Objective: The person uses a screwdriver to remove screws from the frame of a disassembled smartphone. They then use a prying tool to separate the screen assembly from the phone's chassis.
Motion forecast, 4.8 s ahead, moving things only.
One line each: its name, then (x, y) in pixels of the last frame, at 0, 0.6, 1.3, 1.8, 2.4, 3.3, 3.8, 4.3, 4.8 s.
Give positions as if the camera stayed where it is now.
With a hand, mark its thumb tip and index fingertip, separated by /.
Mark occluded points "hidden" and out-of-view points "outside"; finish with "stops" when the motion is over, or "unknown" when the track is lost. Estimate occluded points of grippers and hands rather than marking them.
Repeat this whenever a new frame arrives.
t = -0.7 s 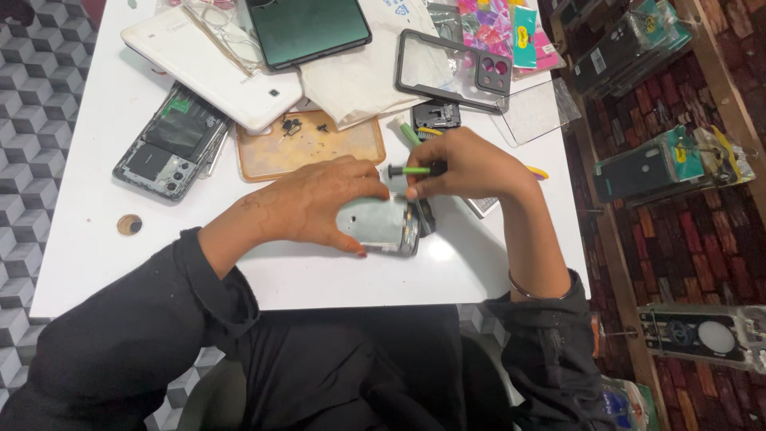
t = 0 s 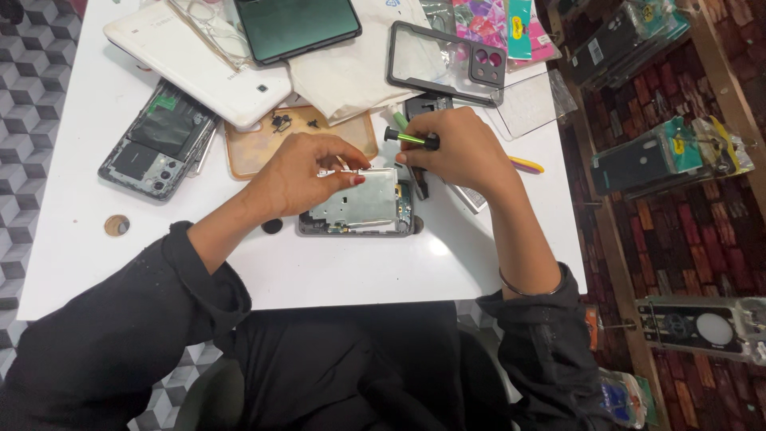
green and black screwdriver: (412, 139) (411, 132) (411, 136) (407, 153) (402, 159) (388, 164) (385, 159) (391, 150) (395, 144)
left hand: (360, 179)/(365, 164) (370, 195)/(373, 175) (368, 249)/(380, 190) (366, 242)/(370, 206) (364, 242)/(377, 211) (364, 246)/(382, 210) (367, 243)/(386, 199) (356, 237)/(363, 162) (358, 208)/(359, 171)
right hand: (399, 162)/(411, 148) (397, 164)/(406, 145) (398, 171)/(403, 148) (431, 206)/(396, 144) (422, 223)/(386, 151) (408, 246)/(367, 156) (408, 236)/(371, 149) (410, 228)/(377, 139) (390, 182)/(384, 138)

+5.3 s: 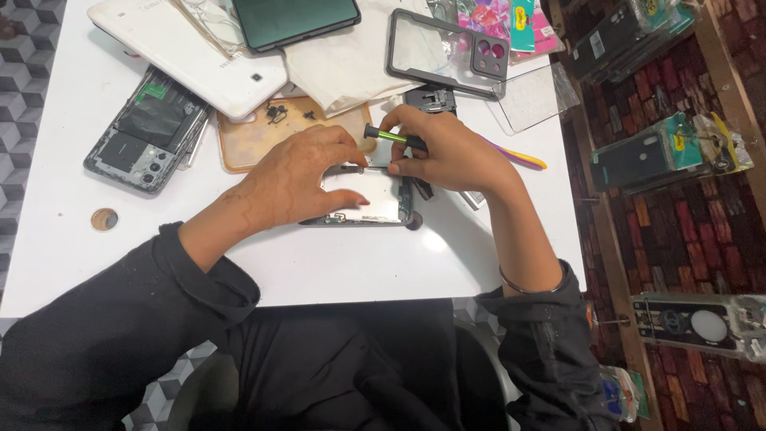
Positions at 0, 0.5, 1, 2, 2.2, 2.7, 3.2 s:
green and black screwdriver: (394, 138) (397, 139) (414, 128) (408, 148) (398, 157) (394, 155) (397, 148)
left hand: (361, 207)/(362, 168) (363, 222)/(370, 178) (365, 219)/(370, 183) (366, 226)/(377, 185) (364, 226)/(375, 185) (368, 235)/(379, 185) (370, 235)/(375, 185)
right hand: (389, 170)/(384, 132) (393, 170)/(389, 134) (421, 180)/(402, 119) (426, 213)/(393, 137) (416, 226)/(384, 149) (410, 220)/(380, 147) (410, 217)/(384, 147)

